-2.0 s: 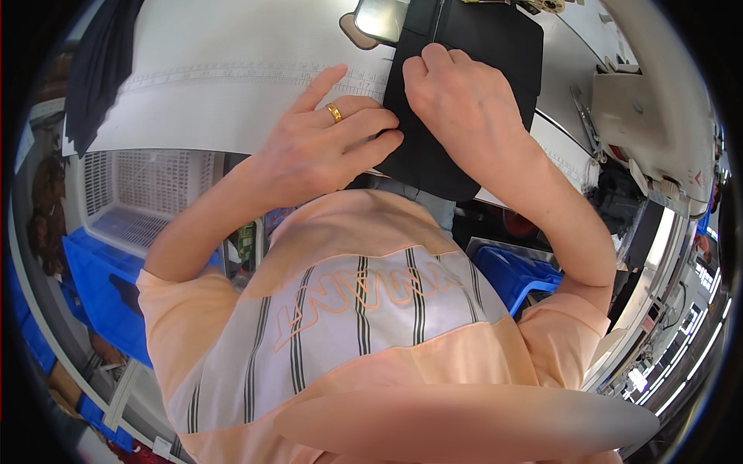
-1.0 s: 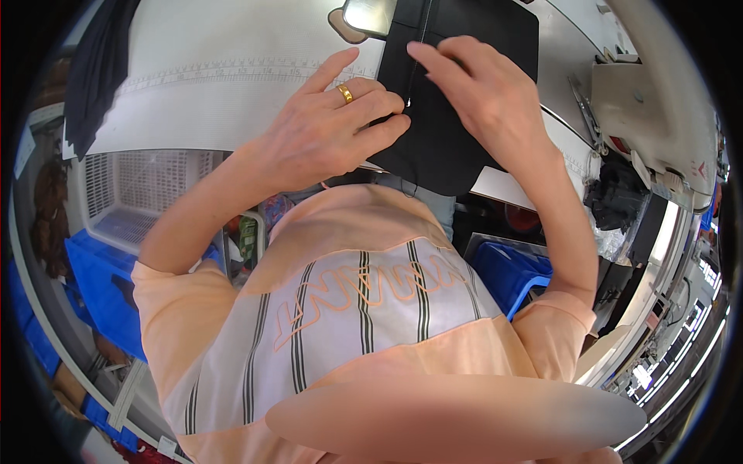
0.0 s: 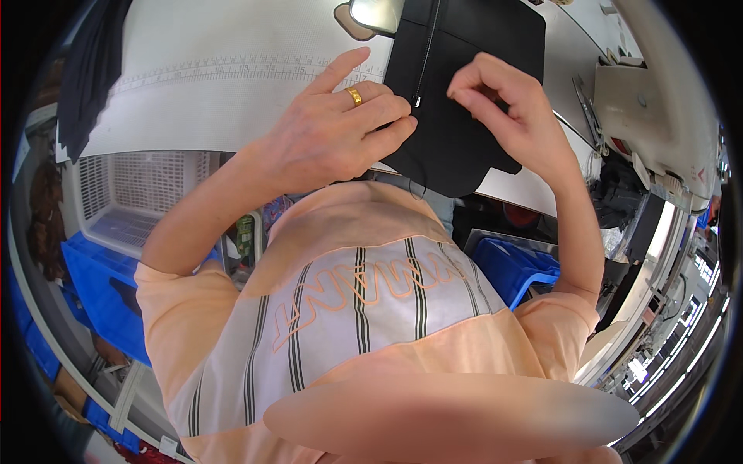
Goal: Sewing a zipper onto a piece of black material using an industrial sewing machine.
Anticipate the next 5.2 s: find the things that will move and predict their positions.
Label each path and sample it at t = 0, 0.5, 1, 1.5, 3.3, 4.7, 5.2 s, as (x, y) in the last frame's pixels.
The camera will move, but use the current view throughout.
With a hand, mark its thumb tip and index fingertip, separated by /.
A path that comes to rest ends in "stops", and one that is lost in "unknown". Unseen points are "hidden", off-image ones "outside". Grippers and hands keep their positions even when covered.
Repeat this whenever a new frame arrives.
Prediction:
black fabric panel with zipper: (464, 84) (465, 88) (478, 71) (469, 88) (467, 63) (474, 16) (482, 12)
left hand: (377, 133)/(407, 124) (393, 123)/(418, 113) (443, 78)/(416, 85) (362, 140)/(426, 112) (393, 60)/(413, 33) (412, 31)/(429, 6) (414, 25)/(432, 3)
right hand: (462, 96)/(452, 87) (487, 189)/(501, 179) (475, 130)/(476, 114) (482, 198)/(476, 181) (442, 147)/(416, 113) (466, 35)/(444, 10) (456, 31)/(449, 9)

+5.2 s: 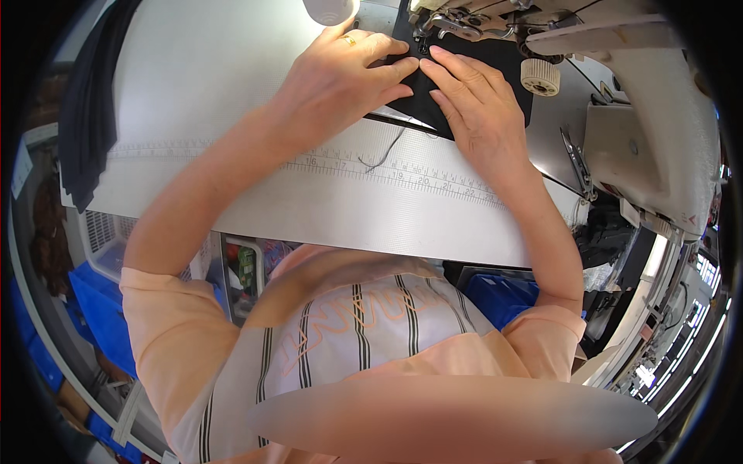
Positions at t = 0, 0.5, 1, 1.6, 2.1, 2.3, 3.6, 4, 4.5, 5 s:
black fabric panel with zipper: (467, 67) (460, 66) (455, 61) (462, 65) (463, 65) (474, 99) (458, 130) stops
left hand: (396, 88)/(413, 63) (399, 80)/(414, 52) (397, 75)/(415, 50) (395, 72)/(414, 51) (376, 59)/(404, 42) (372, 61)/(395, 38) (394, 102)/(415, 61) (398, 106)/(410, 61) stops
right hand: (440, 89)/(432, 66) (442, 77)/(436, 56) (488, 112)/(486, 83) (700, 241)/(705, 239) (550, 42)/(556, 39) (572, 112)/(581, 118) (713, 220)/(713, 215) (705, 231)/(699, 220) (707, 232)/(701, 221) (700, 240)/(698, 224)

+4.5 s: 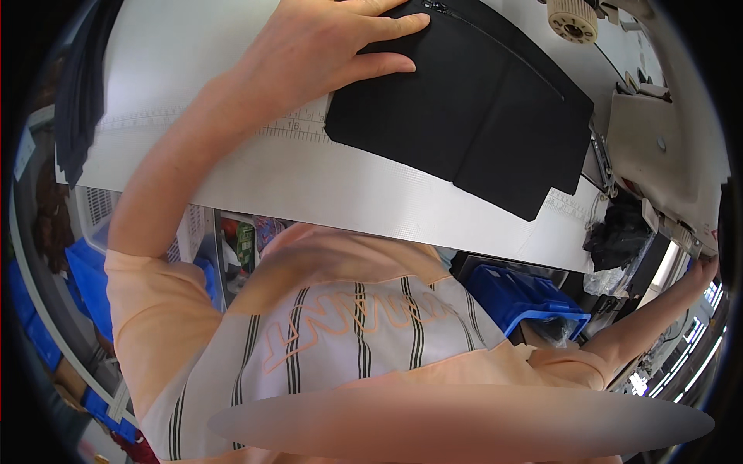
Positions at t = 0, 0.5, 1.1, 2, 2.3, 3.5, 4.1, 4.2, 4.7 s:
black fabric panel with zipper: (467, 101) (469, 101) (471, 99) (473, 99) (477, 99) (478, 103) stops
left hand: (401, 69)/(418, 20) (404, 71)/(415, 20) (360, 60)/(409, 20) (345, 49)/(399, 23) (360, 34)/(407, 7) (364, 37)/(408, 10) (348, 21)/outside (345, 21)/outside (349, 15)/outside

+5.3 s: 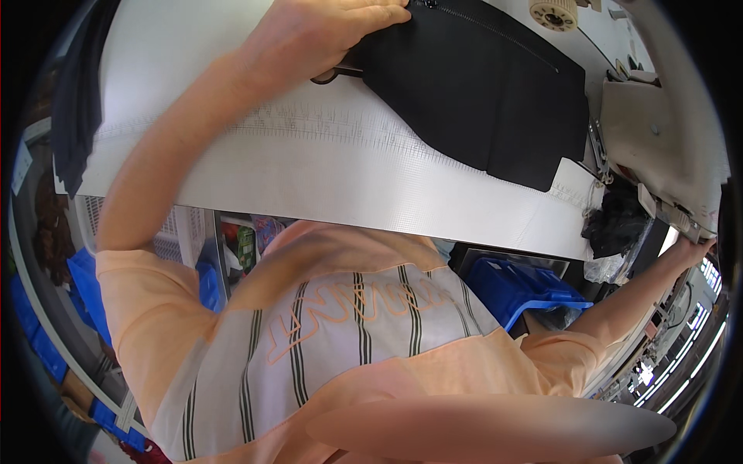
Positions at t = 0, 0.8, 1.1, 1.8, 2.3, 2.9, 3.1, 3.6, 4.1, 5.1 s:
black fabric panel with zipper: (476, 90) (474, 86) (473, 89) (473, 83) (474, 82) (473, 78) (472, 77) (472, 78) (475, 75) (467, 76)
left hand: (351, 37)/(396, 13) (337, 41)/(389, 13) (351, 33)/(406, 10) (343, 43)/(391, 19) (341, 34)/(390, 12) (350, 35)/(394, 8) (350, 35)/(393, 7) (344, 35)/outside (349, 31)/outside (350, 22)/outside

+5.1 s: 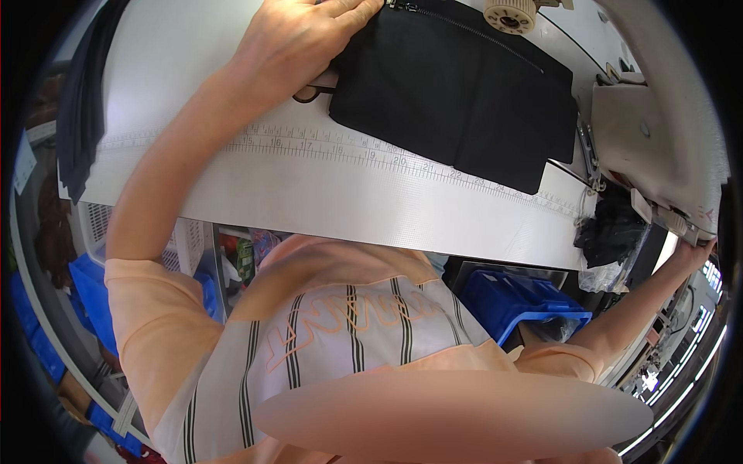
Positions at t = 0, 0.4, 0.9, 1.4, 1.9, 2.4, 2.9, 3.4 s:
left hand: (335, 40)/outside (334, 42)/outside (334, 47)/(376, 8) (338, 51)/(372, 14) (338, 33)/(371, 10) (341, 30)/(377, 8) (340, 30)/(376, 11) (332, 37)/(388, 15)

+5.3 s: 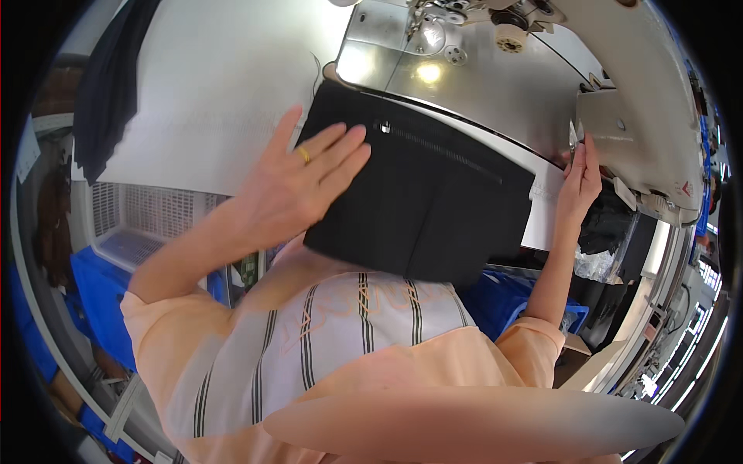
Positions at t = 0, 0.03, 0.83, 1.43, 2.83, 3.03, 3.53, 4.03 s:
black fabric panel with zipper: (418, 188) (408, 202) (396, 221) (388, 163) (348, 94) (327, 98) (303, 117) (323, 128)
left hand: (327, 175)/(366, 144) (321, 192)/(357, 162) (302, 236)/(331, 198) (347, 93)/(343, 82) (270, 34)/(267, 27) (246, 43)/(243, 37) (195, 72)/(206, 71) (283, 67)/(295, 33)
right hand: (574, 143)/(579, 129) (568, 141)/(574, 127) (474, 204)/(495, 151) (488, 169)/(505, 154) (469, 68)/(458, 51) (448, 58)/(436, 42) (430, 62)/(415, 48) (431, 61)/(419, 47)

